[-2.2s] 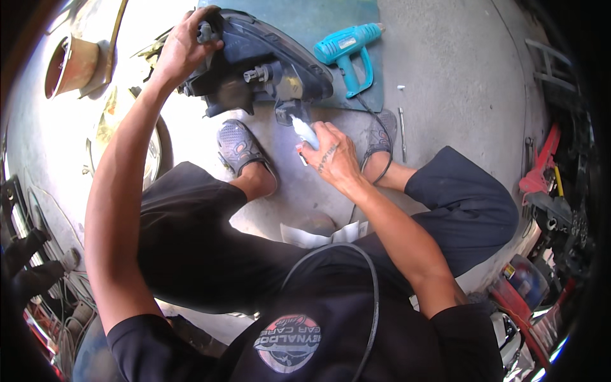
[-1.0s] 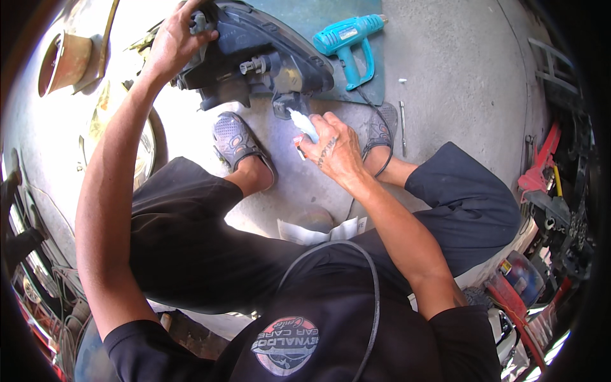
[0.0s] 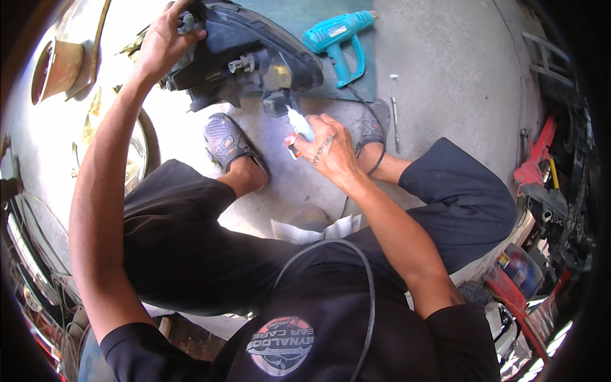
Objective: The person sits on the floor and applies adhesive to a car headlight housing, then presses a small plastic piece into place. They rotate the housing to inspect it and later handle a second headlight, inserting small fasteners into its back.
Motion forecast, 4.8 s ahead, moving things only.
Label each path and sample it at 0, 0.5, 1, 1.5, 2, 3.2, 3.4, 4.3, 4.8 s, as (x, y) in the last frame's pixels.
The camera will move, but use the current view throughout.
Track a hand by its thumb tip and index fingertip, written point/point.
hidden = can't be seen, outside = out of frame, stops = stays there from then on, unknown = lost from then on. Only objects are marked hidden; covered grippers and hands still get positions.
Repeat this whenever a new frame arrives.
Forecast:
right hand: (301, 138)/(309, 127) (294, 136)/(305, 131) (295, 127)/(302, 128) (296, 126)/(301, 124) (293, 129)/(302, 127) (289, 135)/(299, 127) (289, 133)/(298, 126) (294, 128)/(297, 132) (293, 126)/(298, 129)

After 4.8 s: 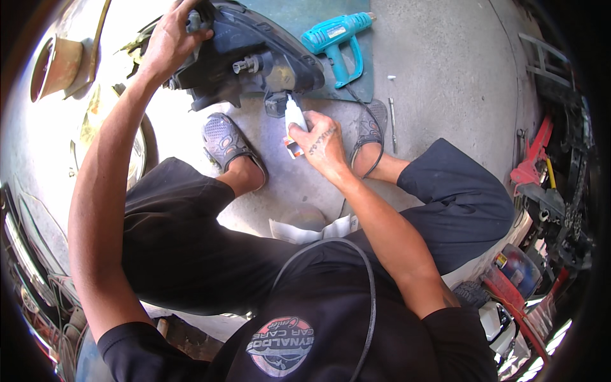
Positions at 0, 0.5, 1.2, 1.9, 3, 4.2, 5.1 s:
black car headlight housing: (233, 52) (232, 51) (238, 51) (211, 65) (226, 53) stops
small white glue bottle: (294, 117) (295, 126) (330, 109) (382, 83) stops
left hand: (206, 29)/outside (207, 28)/outside (193, 29)/outside (160, 34)/(153, 16) (177, 26)/(166, 8) (195, 18)/outside (209, 13)/outside
right hand: (293, 126)/(297, 129) (294, 137)/(301, 133) (330, 117)/(337, 101) (378, 97)/(386, 89) (426, 144)/(429, 145) (280, 96)/(278, 89) (289, 87)/(288, 80)

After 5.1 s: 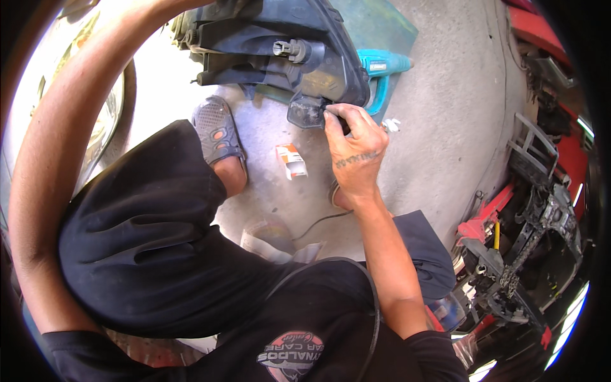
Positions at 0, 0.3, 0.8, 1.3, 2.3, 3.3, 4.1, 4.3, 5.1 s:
right hand: (331, 115)/(333, 108) (337, 116)/(340, 110) (339, 109)/(343, 104) (335, 114)/(338, 108) (331, 121)/(333, 114) (321, 112)/(324, 108) (341, 118)/(343, 113) (340, 116)/(342, 109) (358, 113)/(357, 104)

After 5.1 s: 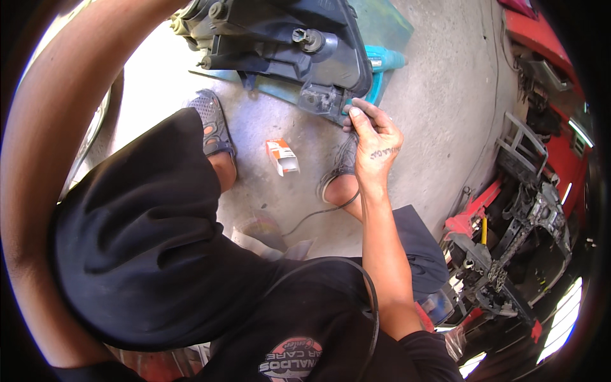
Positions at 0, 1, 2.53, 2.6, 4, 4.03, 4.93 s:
black car headlight housing: (279, 38) (283, 33) (278, 25) (275, 24) (222, 25) (220, 25) (230, 30)
right hand: (355, 110)/(353, 101) (351, 106)/(352, 105) (354, 98)/(346, 98) (351, 104)/(341, 103) (268, 68)/(254, 66) (268, 68)/(253, 66) (267, 80)/(253, 80)

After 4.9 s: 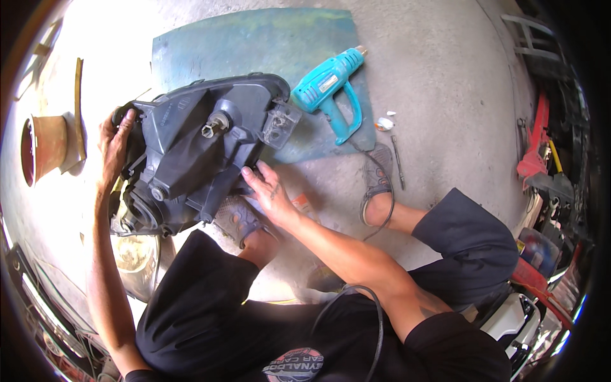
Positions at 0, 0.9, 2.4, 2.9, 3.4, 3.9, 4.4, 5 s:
black car headlight housing: (194, 151) (240, 130) (215, 122) (202, 99) (188, 97) (206, 137) (225, 133) (224, 130)
left hand: (132, 112)/(131, 108) (150, 102)/(153, 104) (231, 194)/(221, 145) (189, 168)/(172, 120) (176, 166)/(152, 111) (164, 196)/(179, 125) (170, 169)/(200, 111) (169, 164)/(166, 107)
right hand: (245, 168)/(241, 169) (281, 172)/(288, 144) (240, 128)/(263, 127) (232, 111)/(260, 94) (239, 101)/(218, 56) (264, 158)/(260, 108) (443, 120)/(438, 107) (432, 179)/(435, 174)

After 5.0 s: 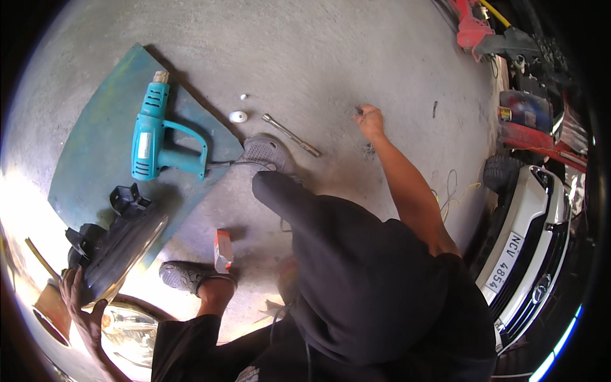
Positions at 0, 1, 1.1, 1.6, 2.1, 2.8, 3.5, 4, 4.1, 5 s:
black car headlight housing: (116, 246) (119, 250) (117, 249) (110, 256) (99, 260) (97, 272) (94, 268) (97, 263) (96, 264) (95, 270)
left hand: (105, 302)/(78, 269) (106, 304)/(78, 272) (104, 307)/(79, 273) (106, 302)/(80, 265) (98, 294)/(77, 258) stops
right hand: (354, 115)/(356, 107) (336, 106)/(339, 105) (336, 102)/(340, 104) (340, 102)/(342, 96) (166, 162)/(169, 155) (132, 189)/(130, 182) (136, 194)/(132, 189) (140, 194)/(137, 191) (140, 195)/(137, 192) (137, 191)/(133, 188)

